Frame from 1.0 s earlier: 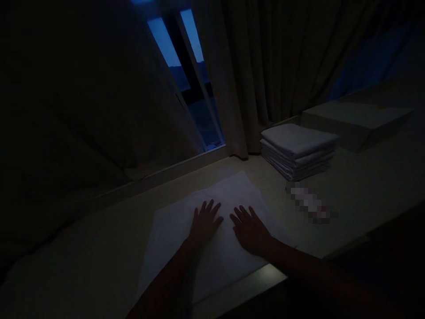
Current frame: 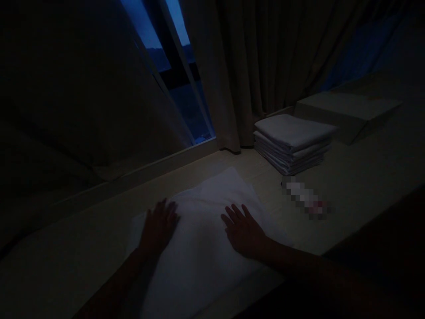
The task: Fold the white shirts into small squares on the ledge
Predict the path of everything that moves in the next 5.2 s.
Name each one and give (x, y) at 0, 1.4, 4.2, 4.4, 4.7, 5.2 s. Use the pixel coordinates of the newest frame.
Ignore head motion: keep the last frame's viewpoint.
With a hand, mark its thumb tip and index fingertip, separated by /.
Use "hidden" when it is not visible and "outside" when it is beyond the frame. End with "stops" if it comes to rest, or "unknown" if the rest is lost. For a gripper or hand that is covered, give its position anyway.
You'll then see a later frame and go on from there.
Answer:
white shirt: (199, 236) (199, 245) hidden (183, 263) (212, 255) (207, 253)
left hand: (186, 218)/(187, 204) (118, 306)/(115, 288) unknown
right hand: (227, 231)/(222, 217) (257, 211)/(256, 196) (259, 203)/(249, 192) (259, 224)/(248, 209) (294, 276)/(291, 253) (254, 245)/(245, 229)

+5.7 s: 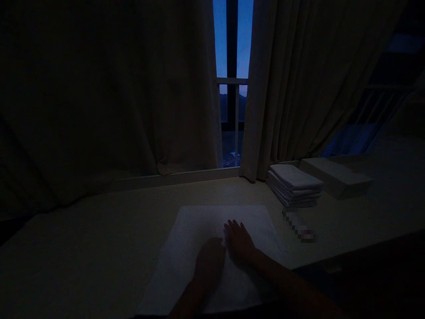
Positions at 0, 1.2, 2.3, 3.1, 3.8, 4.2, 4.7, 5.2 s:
left hand: (223, 247)/(222, 240) (202, 219)/(192, 210) (174, 259)/(171, 242) (170, 258)/(169, 241) (172, 275)/(173, 254) unknown
right hand: (228, 237)/(225, 225) (242, 206)/(248, 199) (245, 203)/(247, 195) (165, 225)/(172, 213) (231, 240)/(233, 227) (227, 237)/(230, 224) (250, 210)/(251, 200) (258, 226)/(259, 214)

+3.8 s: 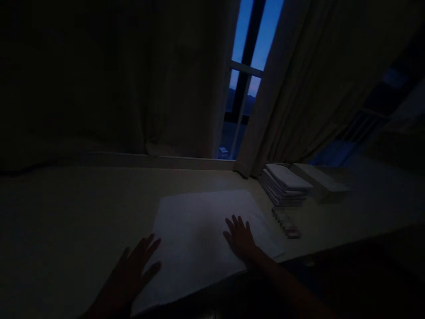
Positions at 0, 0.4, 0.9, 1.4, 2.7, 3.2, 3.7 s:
white shirt: (207, 237) (207, 237) (207, 237) (207, 237) (215, 257) (223, 270) (210, 218)
right hand: (225, 232)/(227, 220) (222, 229)/(225, 216) (245, 204)/(246, 195) (251, 221)/(252, 210) (279, 272)/(269, 271) (293, 239)/(285, 238) (246, 178)/(251, 178)

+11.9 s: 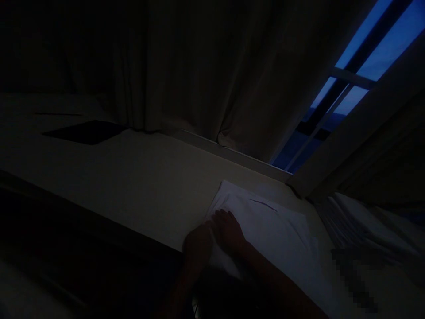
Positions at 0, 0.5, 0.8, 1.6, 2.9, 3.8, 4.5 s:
left hand: (208, 231)/(212, 225) (203, 237)/(207, 226) (206, 241)/(214, 226) (219, 248)/(215, 225) (210, 231)/(210, 217) (219, 243)/(222, 229) (241, 245)/(244, 231)
right hand: (214, 227)/(212, 217) (221, 209)/(222, 199) (218, 202)/(218, 197) (217, 186)/(221, 180) (260, 275)/(257, 250) (277, 272)/(279, 253) (317, 280)/(315, 264)

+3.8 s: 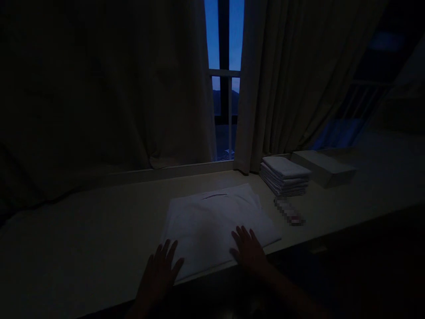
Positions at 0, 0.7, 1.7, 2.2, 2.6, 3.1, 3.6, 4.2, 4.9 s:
left hand: (176, 264)/(178, 249) (196, 251)/(197, 236) (234, 240)/(237, 226) stops
right hand: (231, 251)/(232, 233) (259, 234)/(256, 223) (267, 222)/(270, 219) (266, 219)/(267, 217) (265, 222)/(265, 219) (259, 202)/(257, 202) (253, 198)/(251, 197) (246, 189)/(249, 187) (254, 196)/(257, 195)

